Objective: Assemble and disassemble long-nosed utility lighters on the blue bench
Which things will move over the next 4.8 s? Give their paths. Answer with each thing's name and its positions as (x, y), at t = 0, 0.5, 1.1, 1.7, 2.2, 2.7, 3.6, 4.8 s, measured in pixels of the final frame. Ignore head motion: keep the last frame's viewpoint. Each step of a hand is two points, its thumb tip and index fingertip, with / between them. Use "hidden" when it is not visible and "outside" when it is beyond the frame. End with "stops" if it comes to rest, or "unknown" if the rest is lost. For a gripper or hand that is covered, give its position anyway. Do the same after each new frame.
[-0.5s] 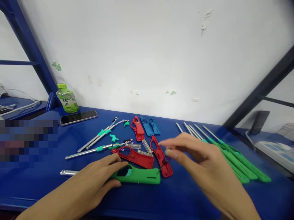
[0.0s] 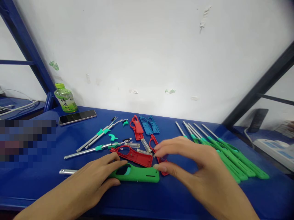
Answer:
small purple-handled screwdriver: (162, 160) (161, 159) (162, 159) (163, 158) (163, 153) stops
right hand: (155, 161)/(153, 159) (165, 153)/(155, 157) (162, 152)/(156, 154) (163, 150)/(154, 149) (165, 147)/(153, 149) (162, 151)/(153, 149) (163, 150)/(155, 149) (163, 147)/(155, 146)

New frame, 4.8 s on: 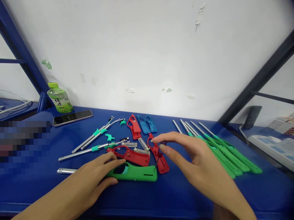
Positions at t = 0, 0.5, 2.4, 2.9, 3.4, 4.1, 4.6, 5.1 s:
small purple-handled screwdriver: (160, 153) (161, 153) (165, 163) (166, 160) (183, 161) (177, 162) stops
right hand: (159, 146)/(152, 145) (153, 153)/(156, 155) (157, 167)/(154, 171) (161, 164)/(154, 169) (145, 145)/(139, 148) (137, 157)/(136, 162) (140, 156)/(138, 163) (141, 155)/(139, 163)

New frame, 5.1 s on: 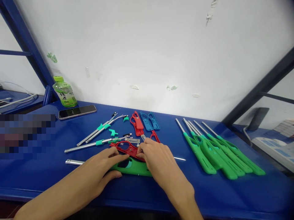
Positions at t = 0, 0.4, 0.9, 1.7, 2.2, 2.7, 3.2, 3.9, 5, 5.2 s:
green utility lighter body: (133, 167) (133, 167) (133, 167) (131, 169) (138, 184) (135, 187) (137, 172) (138, 172) (135, 169) (135, 167)
small purple-handled screwdriver: (178, 158) (186, 158) (193, 161) (171, 168) (181, 159) (188, 151) (188, 152) (187, 154) (181, 156) (183, 156)
left hand: (120, 168)/(131, 157) (119, 168)/(130, 157) (118, 169)/(129, 156) (128, 173)/(129, 164) (126, 186)/(126, 185) (110, 202)/(112, 198) (113, 184)/(115, 178) (98, 178)/(131, 172) (109, 176)/(124, 170) (103, 178)/(124, 171)
right hand: (143, 151)/(141, 159) (149, 139)/(146, 142) (156, 137)/(153, 139) (143, 182)/(149, 181) (162, 192)/(157, 199) (159, 180)/(142, 181) (151, 179)/(147, 172) (136, 187)/(144, 179) (134, 184)/(141, 173) (136, 180)/(140, 169)

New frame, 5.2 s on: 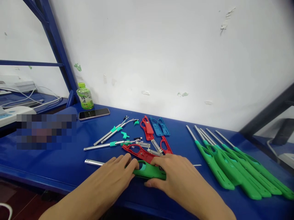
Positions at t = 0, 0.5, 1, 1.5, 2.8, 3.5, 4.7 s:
green utility lighter body: (146, 170) (145, 170) (143, 169) (143, 170) (146, 154) (143, 147) (145, 164)
small purple-handled screwdriver: (196, 165) (199, 169) (198, 167) (198, 167) (173, 161) (177, 163) (186, 152)
small clear fuel tank: hidden hidden hidden hidden (152, 160) (156, 150) (168, 140)
left hand: (117, 178)/(135, 174) (126, 174)/(134, 173) (121, 165)/(135, 164) (125, 168)/(137, 169) (130, 152)/(138, 152) (124, 146)/(132, 147) (127, 155)/(134, 155)
right hand: (147, 184)/(151, 173) (148, 184)/(149, 174) (149, 175)/(150, 174) (151, 177)/(152, 178) (158, 161)/(151, 148) (162, 151)/(158, 148) (174, 141)/(168, 145)

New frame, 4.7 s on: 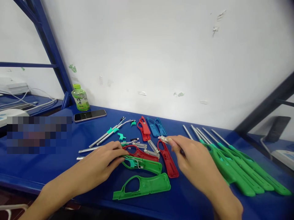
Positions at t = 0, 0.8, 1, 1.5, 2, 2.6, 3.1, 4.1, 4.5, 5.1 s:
green utility lighter body: (142, 164) (140, 167) (140, 167) (140, 167) (139, 165) (137, 164) (136, 150) (149, 141) (150, 141) (153, 141)
small purple-handled screwdriver: (182, 152) (156, 169) (158, 164) (195, 161) (191, 166) (190, 167) (191, 162) hidden hidden hidden
small clear fuel tank: (164, 140) (137, 158) (140, 154) (154, 150) hidden hidden hidden hidden hidden hidden
left hand: (124, 157)/(131, 156) (130, 154)/(131, 165) (129, 152)/(128, 160) (121, 141)/(122, 144) (119, 157)/(123, 154) (116, 154)/(116, 156) (120, 150)/(124, 144) (120, 144)/(124, 145) (121, 146)/(128, 142) (119, 144)/(123, 141)
right hand: (170, 141)/(164, 145) (146, 158)/(136, 163) (147, 154)/(138, 153) (162, 151)/(155, 150) (143, 167)/(143, 159) (143, 170)/(143, 161) (146, 157)/(148, 157) (153, 147)/(151, 149) (153, 146)/(151, 150) (155, 144)/(153, 150)

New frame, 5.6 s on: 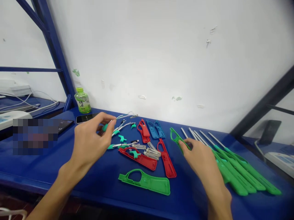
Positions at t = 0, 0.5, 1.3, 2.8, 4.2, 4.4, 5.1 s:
green utility lighter body: (180, 142) (176, 154) (174, 157) stops
small purple-handled screwdriver: hidden hidden hidden hidden hidden (172, 174) (170, 168)
green lighter casing half: (146, 182) (146, 182) (171, 152) (168, 146) stops
metal nozzle tube with teal collar: (106, 127) (118, 115) hidden hidden (114, 127) stops
green utility lighter: (187, 136) (187, 136) (187, 136) (198, 151) (142, 176) stops
left hand: (114, 121)/(115, 122) (122, 115)/(120, 111) unknown
right hand: (181, 141)/(180, 146) (175, 149)/(174, 152) (171, 151)/(174, 158) (193, 151)/(195, 146) (202, 139)/(218, 166) (186, 139)/(201, 164) (172, 147)/(171, 170)

